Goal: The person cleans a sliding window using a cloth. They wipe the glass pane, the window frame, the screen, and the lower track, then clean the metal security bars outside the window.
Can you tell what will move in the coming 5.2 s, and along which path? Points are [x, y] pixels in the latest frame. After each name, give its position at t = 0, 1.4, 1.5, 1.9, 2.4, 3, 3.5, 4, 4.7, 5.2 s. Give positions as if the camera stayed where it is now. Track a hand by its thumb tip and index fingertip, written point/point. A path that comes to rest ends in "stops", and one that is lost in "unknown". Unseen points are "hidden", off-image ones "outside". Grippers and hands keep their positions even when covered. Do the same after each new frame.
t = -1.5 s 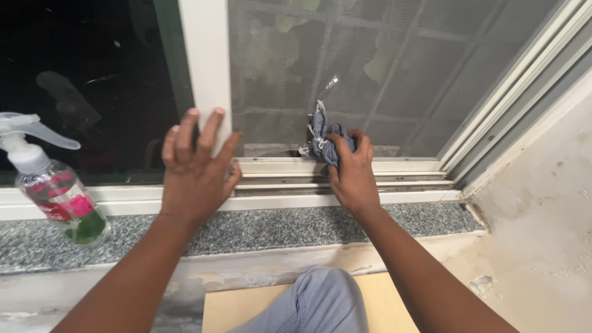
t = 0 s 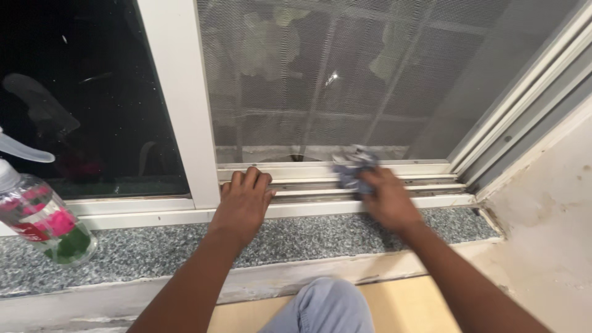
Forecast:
frayed blue cloth: [357, 170] [344, 176] [330, 171] [402, 167] [390, 164] [451, 168] [312, 172] [382, 166] [308, 181] [282, 180]
left hand: [274, 191]/[267, 179] [280, 197]/[273, 183] [285, 201]/[271, 185] [282, 195]/[273, 174] [282, 195]/[276, 172] [288, 193]/[280, 179] [291, 184]/[278, 182] [293, 177]/[286, 175] [311, 202]/[310, 180] [286, 197]/[271, 176]
right hand: [366, 198]/[360, 177] [332, 195]/[341, 176] [318, 192]/[325, 171] [398, 182]/[407, 164] [374, 180]/[381, 172] [438, 185]/[450, 170] [309, 193]/[311, 169] [367, 180]/[375, 169] [365, 182]/[363, 173] [366, 183]/[363, 174]

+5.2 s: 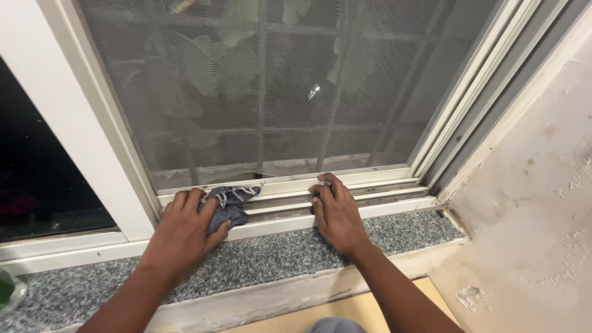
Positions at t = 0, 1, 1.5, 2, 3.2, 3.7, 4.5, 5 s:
frayed blue cloth: [226, 205] [282, 196] [357, 187] [388, 183] [321, 191] [361, 188] [290, 198] [282, 198]
right hand: [316, 200]/[314, 190] [282, 207]/[282, 189] [357, 189]/[364, 178] [389, 190]/[389, 180] [323, 198]/[323, 191] [365, 199]/[366, 182] [298, 212]/[289, 200] [283, 209]/[288, 185]

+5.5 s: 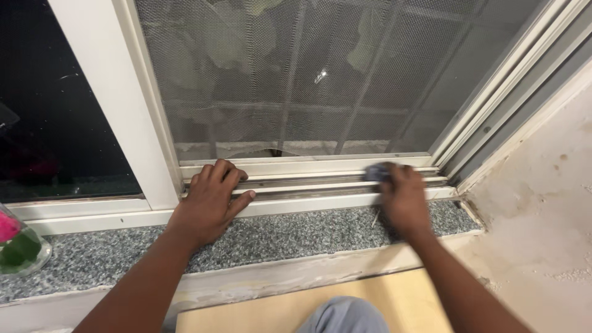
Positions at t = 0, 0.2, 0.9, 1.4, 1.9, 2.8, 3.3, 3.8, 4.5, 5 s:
frayed blue cloth: [378, 173] [395, 171] [331, 174] [271, 181] [260, 188] [376, 174] [312, 179] [368, 173] [402, 172] [390, 173]
right hand: [384, 185]/[383, 166] [399, 178]/[405, 163] [338, 187]/[337, 166] [272, 197]/[278, 165] [265, 201]/[268, 175] [379, 182]/[386, 164] [323, 192]/[321, 171] [370, 182]/[374, 166] [404, 182]/[411, 164] [396, 185]/[399, 162]

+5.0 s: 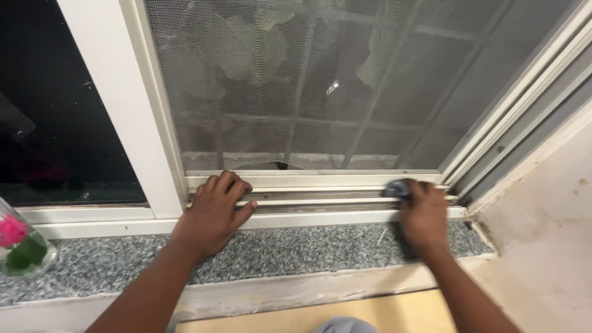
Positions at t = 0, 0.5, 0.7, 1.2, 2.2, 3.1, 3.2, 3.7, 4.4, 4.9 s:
frayed blue cloth: [398, 190] [374, 188] [271, 190] [385, 188] [259, 200] [262, 196] [243, 196] [291, 190] [295, 192] [260, 193]
left hand: [254, 205]/[245, 191] [253, 204]/[245, 190] [255, 205]/[246, 189] [255, 204]/[247, 188] [269, 215]/[252, 182] [267, 213]/[253, 187] [251, 213]/[239, 185] [295, 201]/[283, 183] [294, 202]/[286, 184] [258, 202]/[248, 179]
right hand: [404, 201]/[407, 178] [375, 199]/[381, 181] [277, 208]/[282, 182] [390, 195]/[396, 179] [337, 198]/[334, 188] [336, 197]/[337, 191] stops

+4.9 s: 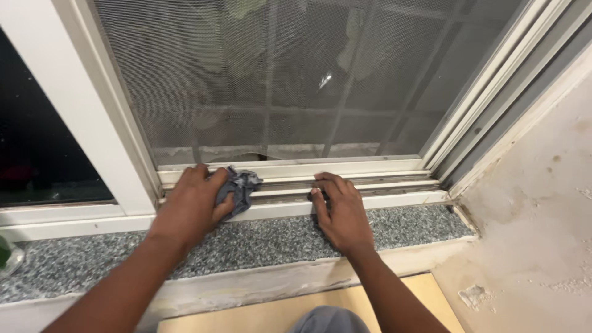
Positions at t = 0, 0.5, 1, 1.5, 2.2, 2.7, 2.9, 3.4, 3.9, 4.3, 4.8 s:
frayed blue cloth: [237, 189] [254, 188] [278, 185] [226, 190] [238, 190] [294, 181] [298, 184] [273, 181] [391, 177] [333, 179] [376, 168]
left hand: [234, 198]/[224, 174] [247, 199]/[242, 173] [275, 196]/[267, 172] [214, 199]/[204, 177] [227, 198]/[220, 178] [291, 195]/[279, 169] [300, 210]/[288, 159] [252, 219]/[242, 167] [254, 209]/[236, 161] [257, 198]/[245, 162] [260, 198]/[238, 151]
right hand: [315, 190]/[316, 185] [316, 191]/[317, 187] [317, 191]/[317, 187] [315, 192]/[316, 187] [315, 194]/[316, 189] [316, 193]/[319, 187] [319, 190]/[325, 178] [259, 194]/[264, 173] [384, 183]/[397, 167] [323, 192]/[342, 163] [379, 160]/[413, 141]

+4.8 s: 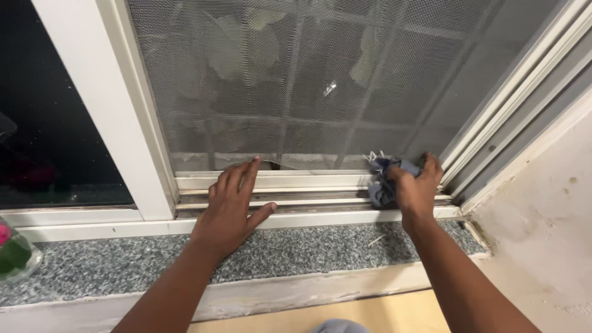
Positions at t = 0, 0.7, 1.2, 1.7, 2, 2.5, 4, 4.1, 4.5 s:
frayed blue cloth: [389, 179] [401, 155] [366, 165] [319, 144] [370, 150] [283, 156] [318, 146] [403, 140] [301, 148]
left hand: [275, 206]/[255, 158] [275, 206]/[255, 156] [268, 198]/[256, 142] stops
right hand: [393, 171]/[427, 153] [396, 154]/[434, 146] [360, 182]/[385, 164] [307, 160]/[327, 146] [377, 170]/[382, 141] [287, 187]/[284, 157] [331, 169]/[336, 136] [392, 154]/[412, 132] [306, 171]/[313, 136]

